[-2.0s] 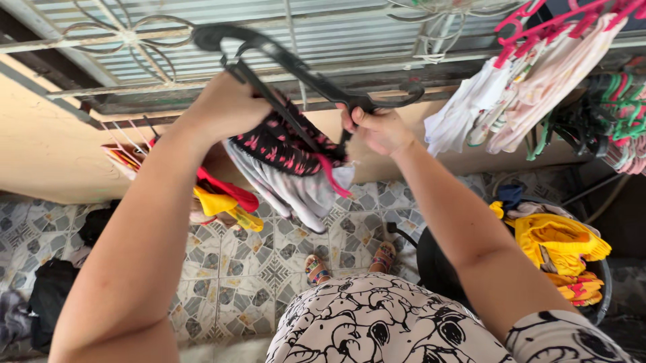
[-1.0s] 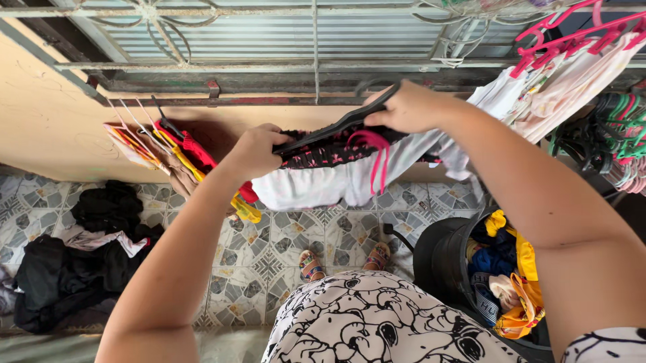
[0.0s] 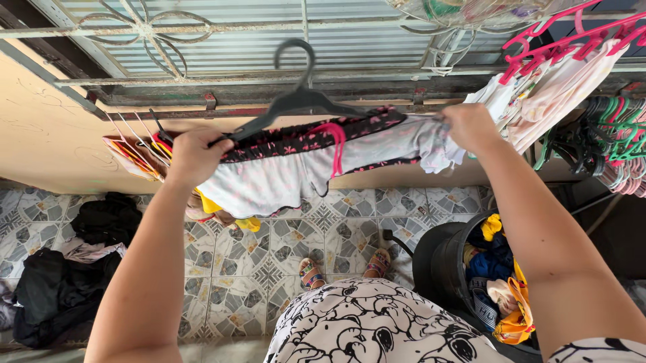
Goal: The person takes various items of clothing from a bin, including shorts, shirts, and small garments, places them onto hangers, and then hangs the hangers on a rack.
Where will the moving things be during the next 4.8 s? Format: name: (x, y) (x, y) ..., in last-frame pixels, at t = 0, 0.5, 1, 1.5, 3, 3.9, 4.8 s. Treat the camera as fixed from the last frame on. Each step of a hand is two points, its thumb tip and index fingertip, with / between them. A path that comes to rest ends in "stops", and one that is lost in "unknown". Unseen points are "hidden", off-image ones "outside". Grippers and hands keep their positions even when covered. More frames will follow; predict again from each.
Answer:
black and pink patterned shorts with pale lining: (313, 161) (296, 173) (283, 167) (293, 175) (232, 170) (271, 167) (271, 167)
black plastic hanger: (301, 100) (315, 110) (275, 102) (279, 126) (195, 132) (222, 130) (222, 130)
yellow pants: (493, 227) (493, 227) (493, 227) (493, 227) (493, 227) (493, 227) (575, 240)
left hand: (229, 145)/(227, 141) (243, 145)/(241, 139) (214, 139)/(212, 131) (232, 152)/(228, 139) (229, 206)/(229, 186) (416, 221)/(427, 207) (486, 267)/(509, 253)
right hand: (449, 126)/(443, 119) (380, 136)/(378, 84) (363, 122)/(367, 117) (349, 146)/(347, 137) (260, 184)/(243, 160) (461, 228)/(454, 215) (554, 256)/(566, 247)

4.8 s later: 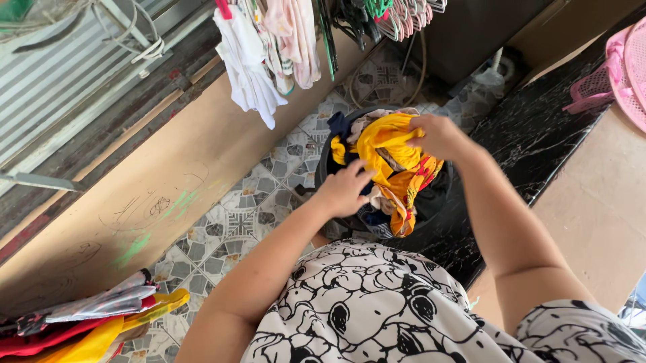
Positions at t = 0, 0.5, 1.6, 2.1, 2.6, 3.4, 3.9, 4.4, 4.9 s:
yellow pants: (389, 141) (442, 135) (548, 135) (538, 118) (414, 83) (305, 100) (255, 160) (252, 199) (262, 181)
left hand: (364, 201)/(372, 172) (377, 191)/(371, 140) (383, 179)/(382, 126) (420, 114)/(418, 114) (344, 22)/(369, 16) (184, 156)/(176, 145) (193, 209)/(194, 201) (207, 169)/(195, 154) (225, 239)/(190, 207)
right hand: (405, 142)/(408, 125) (491, 97)/(489, 85) (541, 36)/(524, 27) (595, 4)/outside (461, 96)/(444, 54) (322, 31)/(277, 43) (199, 106)/(186, 120) (227, 188)/(217, 196) (190, 204)/(179, 208)

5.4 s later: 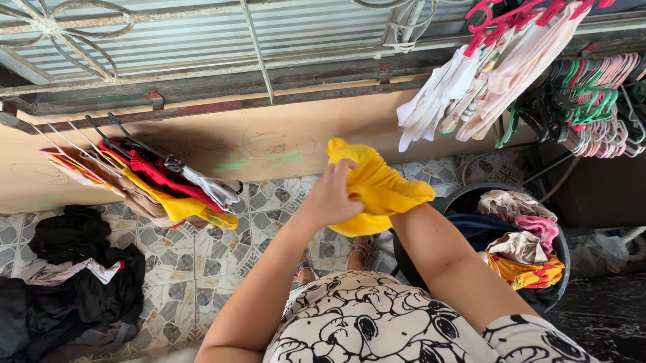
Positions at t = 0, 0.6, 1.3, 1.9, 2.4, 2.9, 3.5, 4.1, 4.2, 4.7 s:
yellow pants: (373, 187) (366, 184) (354, 173) (359, 172) (349, 173) (336, 187) (330, 169) (284, 187) (300, 187) (327, 184)
left hand: (353, 199)/(351, 166) (358, 189)/(357, 165) (358, 176)/(355, 172) (361, 193)/(361, 185) (363, 199)/(366, 194) (295, 169)/(287, 164) (186, 170)/(203, 167) (242, 109)/(263, 119) (253, 137)/(242, 156) (317, 202)/(319, 201)
right hand: (332, 162)/(326, 158) (335, 166)/(328, 160) (326, 163)/(319, 153) (326, 159)/(321, 147) (313, 159)/(308, 146) (318, 171)/(311, 156) (494, 102)/(506, 97) (301, 167)/(292, 170) (323, 144)/(311, 147) (345, 121)/(333, 125)

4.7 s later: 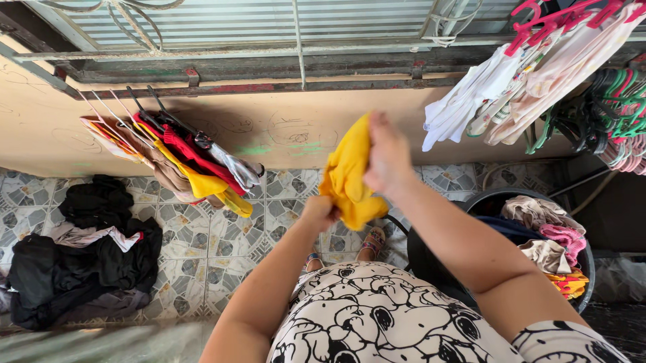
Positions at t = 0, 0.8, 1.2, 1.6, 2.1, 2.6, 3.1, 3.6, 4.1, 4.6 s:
yellow pants: (350, 176) (356, 155) (361, 174) (394, 179) (390, 160) (391, 169) (386, 161) (383, 166) (390, 170) (347, 183)
left hand: (337, 194)/(339, 193) (364, 123)/(363, 123) (395, 217)/(414, 184) (411, 246)/(446, 209) (383, 165)/(388, 156) (410, 191)/(399, 181) (384, 161)/(373, 150) (381, 157)/(372, 151) (403, 185)/(405, 189) (289, 137)/(287, 151)
right hand: (379, 114)/(366, 117) (361, 160)/(354, 151) (356, 161)/(347, 154) (366, 159)/(357, 151) (367, 134)/(359, 125) (368, 141)/(360, 133) (378, 142)/(368, 133) (357, 136)/(349, 128) (358, 144)/(350, 136) (372, 189)/(362, 184)

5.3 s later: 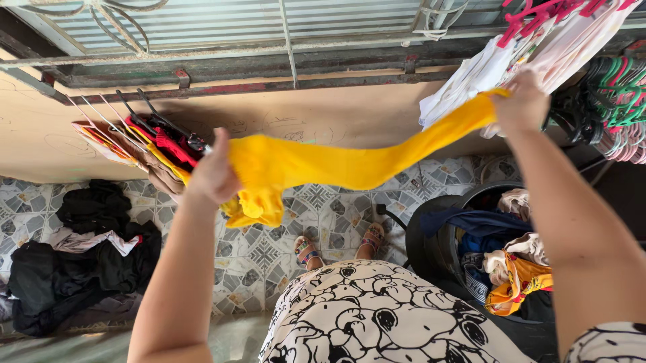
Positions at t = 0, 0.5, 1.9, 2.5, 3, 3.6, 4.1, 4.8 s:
yellow pants: (323, 166) (347, 172) (399, 147) (438, 161) (443, 170) (439, 160) (447, 162) (379, 151)
black plastic hanger: hidden hidden hidden (558, 116) (558, 119) (627, 139) (573, 122) (514, 72)
left hand: (219, 131)/(260, 144) (316, 97)/(353, 123) (363, 103)/(365, 101) (434, 147)/(428, 150) (436, 159)/(438, 158) (436, 140)/(451, 144) (473, 110)/(469, 117) (401, 117)/(407, 89)
right hand: (492, 95)/(512, 84) (348, 116)/(337, 96) (490, 154)/(480, 152) (534, 137)/(535, 137) (543, 134)/(546, 137) (633, 204)/outside (548, 221)/(550, 210) (516, 80)/(511, 75)

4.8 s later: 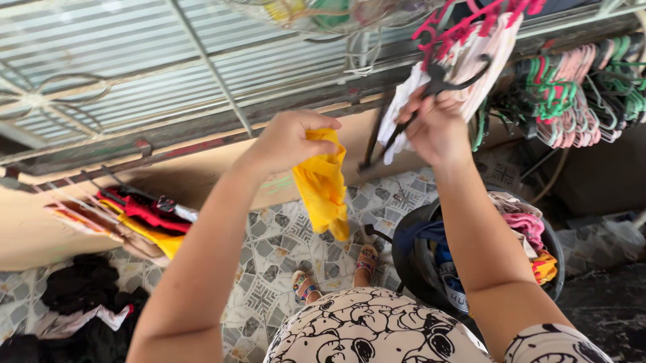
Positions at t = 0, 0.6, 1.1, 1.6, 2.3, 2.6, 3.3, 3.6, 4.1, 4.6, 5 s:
yellow pants: (323, 184) (280, 190) (313, 180) (303, 173) (288, 164) (287, 182) (292, 195) (248, 195) (239, 221) (240, 209) (240, 209)
black plastic hanger: (424, 93) (286, 130) (286, 145) (263, 132) (234, 126) (243, 140) (221, 172) (171, 177) (160, 182) stops
left hand: (334, 150)/(335, 125) (201, 161)/(216, 147) (227, 197)/(248, 173) (223, 173)/(224, 170) (202, 160)/(199, 163) (208, 167)/(203, 169) (205, 234)/(197, 224) (223, 240)/(219, 214) (225, 264)/(215, 246) (247, 261)/(241, 252) (322, 224)/(316, 203)
right hand: (427, 100)/(422, 95) (323, 132)/(321, 133) (316, 131)/(310, 128) (346, 122)/(347, 109) (342, 118)/(330, 89) (318, 140)/(319, 126) (268, 176)/(274, 170) (216, 182)/(202, 175) (196, 200)/(184, 190) (242, 215)/(224, 195) (345, 222)/(334, 207)

